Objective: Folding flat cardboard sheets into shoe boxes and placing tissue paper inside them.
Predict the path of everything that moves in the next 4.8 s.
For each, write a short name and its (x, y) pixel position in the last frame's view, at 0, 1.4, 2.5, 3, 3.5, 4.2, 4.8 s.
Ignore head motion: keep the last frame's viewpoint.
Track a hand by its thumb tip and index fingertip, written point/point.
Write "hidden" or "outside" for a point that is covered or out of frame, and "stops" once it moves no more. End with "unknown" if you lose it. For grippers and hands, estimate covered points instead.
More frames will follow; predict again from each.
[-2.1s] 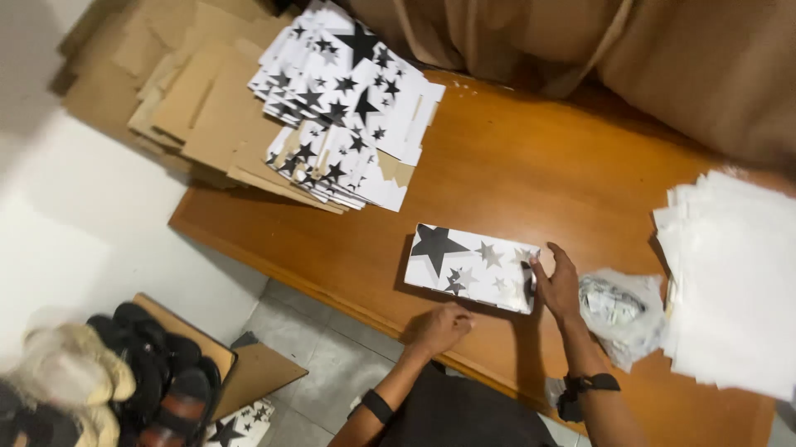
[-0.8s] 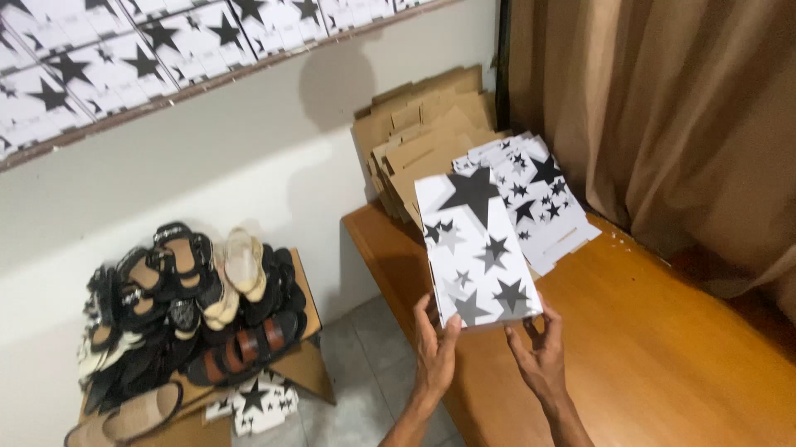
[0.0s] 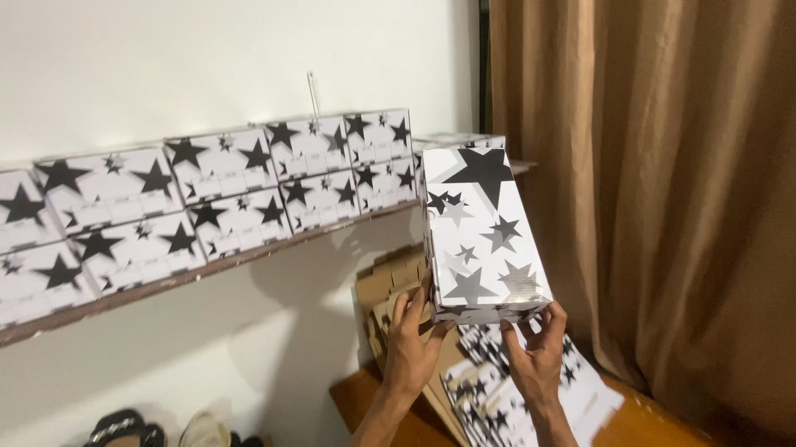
white star-patterned shoe box: (485, 233) (399, 87) (399, 50) (392, 67) hidden hidden hidden
white star-patterned shoe box: hidden hidden hidden hidden hidden (521, 370) (541, 360)
left hand: (452, 321)/(426, 279) (388, 131)/(380, 108) (386, 98)/(377, 65) (404, 129)/(390, 107) (465, 287)/(463, 279) (511, 362)/(507, 347) (513, 345)/(515, 337)
right hand: (506, 322)/(534, 295) (416, 118)/(439, 106) (406, 106)/(421, 65) (413, 129)/(414, 94) (479, 295)/(483, 283) (500, 390)/(536, 374) (533, 388)/(548, 375)

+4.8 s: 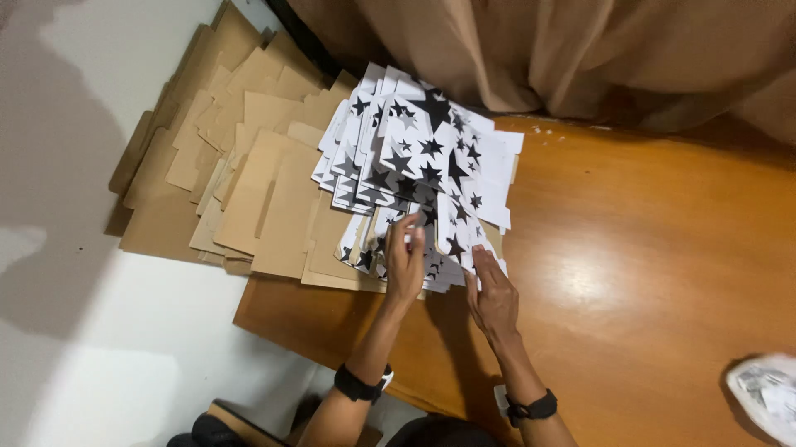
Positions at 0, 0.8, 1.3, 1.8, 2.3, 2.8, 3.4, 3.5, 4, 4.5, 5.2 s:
white star-patterned shoe box: (460, 231) (555, 403) outside outside (723, 407) (698, 368) (721, 348) (717, 347) (716, 346) (701, 349) (669, 350)
left hand: (422, 235)/(417, 220) (509, 429)/(524, 395) (611, 419)/(610, 417) outside/(652, 370) (634, 418)/(624, 382) (641, 385)/(622, 347) (691, 385)/(683, 326) (686, 394)/(676, 326) (693, 399)/(679, 348) (662, 376)/(655, 348) (641, 263)/(627, 247)
right hand: (469, 271)/(476, 247) (638, 443)/(629, 431) outside outside outside/(790, 374) (741, 385)/(769, 342) (689, 395)/(751, 351) (687, 412)/(752, 354) (688, 433)/(746, 358) (683, 400)/(715, 352) (705, 415)/(723, 396)

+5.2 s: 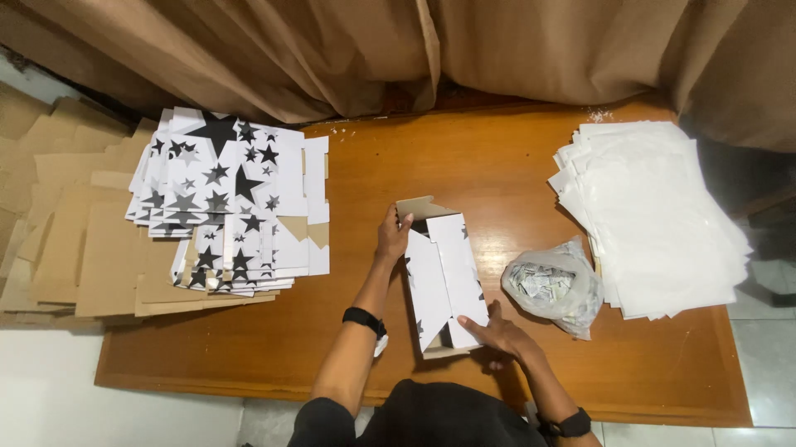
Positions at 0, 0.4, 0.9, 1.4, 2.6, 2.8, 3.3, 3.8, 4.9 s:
white star-patterned shoe box: (444, 278) (428, 271) (421, 293) (421, 293) (426, 301) (426, 306) (427, 304) (428, 306) (429, 312)
left hand: (412, 215)/(403, 205) (362, 240)/(358, 239) (372, 299)/(358, 277) (356, 304)/(339, 280) (370, 312)/(357, 277) (369, 330)/(364, 289) (387, 332)/(368, 292) (385, 321)/(365, 288) (388, 326)/(359, 291)
right hand: (458, 318)/(498, 303) (486, 276)/(504, 270) (458, 293)/(474, 264) (475, 288)/(471, 271) (484, 313)/(475, 291) (479, 310)/(470, 286) (448, 316)/(468, 284) (473, 308)/(468, 283) (494, 307)/(481, 278)

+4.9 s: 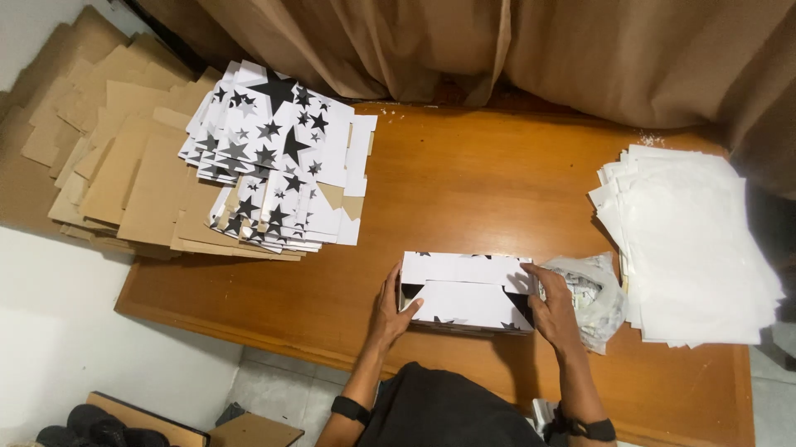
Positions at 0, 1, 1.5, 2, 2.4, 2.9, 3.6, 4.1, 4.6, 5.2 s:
left hand: (422, 300)/(399, 262) (427, 303)/(403, 265) (400, 285)/(393, 276) (420, 292)/(391, 265) (406, 287)/(419, 269) (397, 281)/(405, 266) (399, 282)/(408, 268) (414, 284)/(431, 253) (429, 271)/(427, 259) (432, 285)/(430, 264)
right hand: (535, 296)/(526, 266) (486, 316)/(492, 282) (536, 292)/(530, 276) (491, 305)/(489, 283) (487, 294)/(485, 274) (487, 309)/(480, 272) (487, 330)/(507, 265) (495, 309)/(500, 304) (497, 302)/(491, 289) (513, 295)/(514, 273)

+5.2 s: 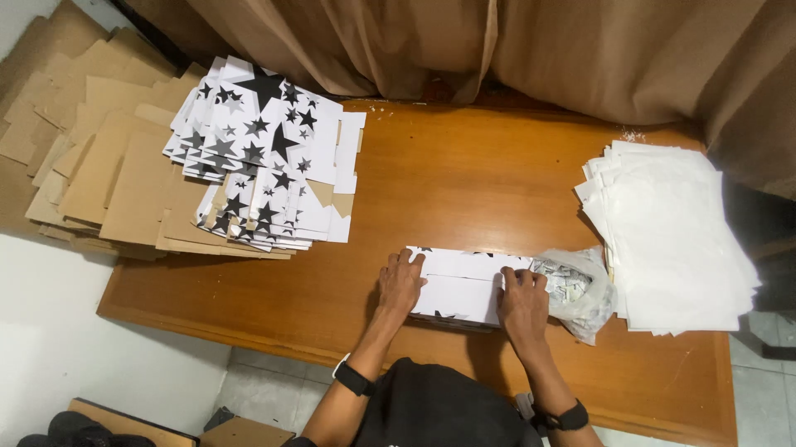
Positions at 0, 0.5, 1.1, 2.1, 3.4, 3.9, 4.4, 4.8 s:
left hand: (424, 282)/(422, 261) (420, 265)/(417, 260) (421, 285)/(417, 272) (420, 261)/(414, 255) (404, 292)/(395, 268) (406, 291)/(400, 278) (417, 295)/(412, 279) (427, 307)/(419, 289)
right hand: (503, 292)/(505, 269) (506, 294)/(504, 281) (503, 300)/(517, 271) (515, 316)/(501, 295) (497, 342)/(488, 300) (496, 336)/(494, 296) (498, 346)/(492, 308) (488, 325)/(488, 297)

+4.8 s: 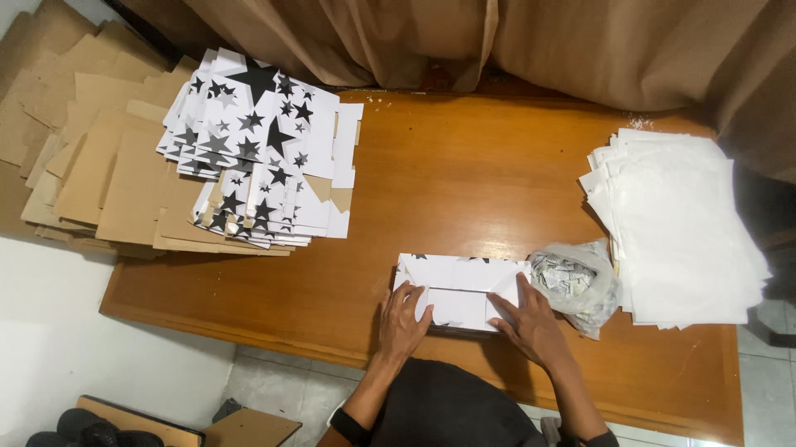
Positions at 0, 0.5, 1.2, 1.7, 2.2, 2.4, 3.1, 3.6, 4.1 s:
white star-patterned shoe box: (461, 293) (462, 294) (464, 287) (463, 227) (457, 278) (456, 279) (456, 272) (468, 267) (464, 282)
left hand: (429, 306)/(420, 288) (432, 307)/(421, 287) (429, 295)/(397, 264) (402, 272)/(376, 252) (407, 315)/(378, 278) (414, 311)/(385, 267) (379, 266)/(392, 274) (402, 231)/(394, 220) (405, 289)/(393, 280)
right hand: (492, 323)/(491, 294) (492, 317)/(514, 273) (494, 313)/(533, 292) (533, 267)/(546, 280) (499, 320)/(524, 271) (492, 325)/(524, 268) (499, 301)/(515, 275) (510, 300)/(531, 295) (528, 295)/(536, 294)

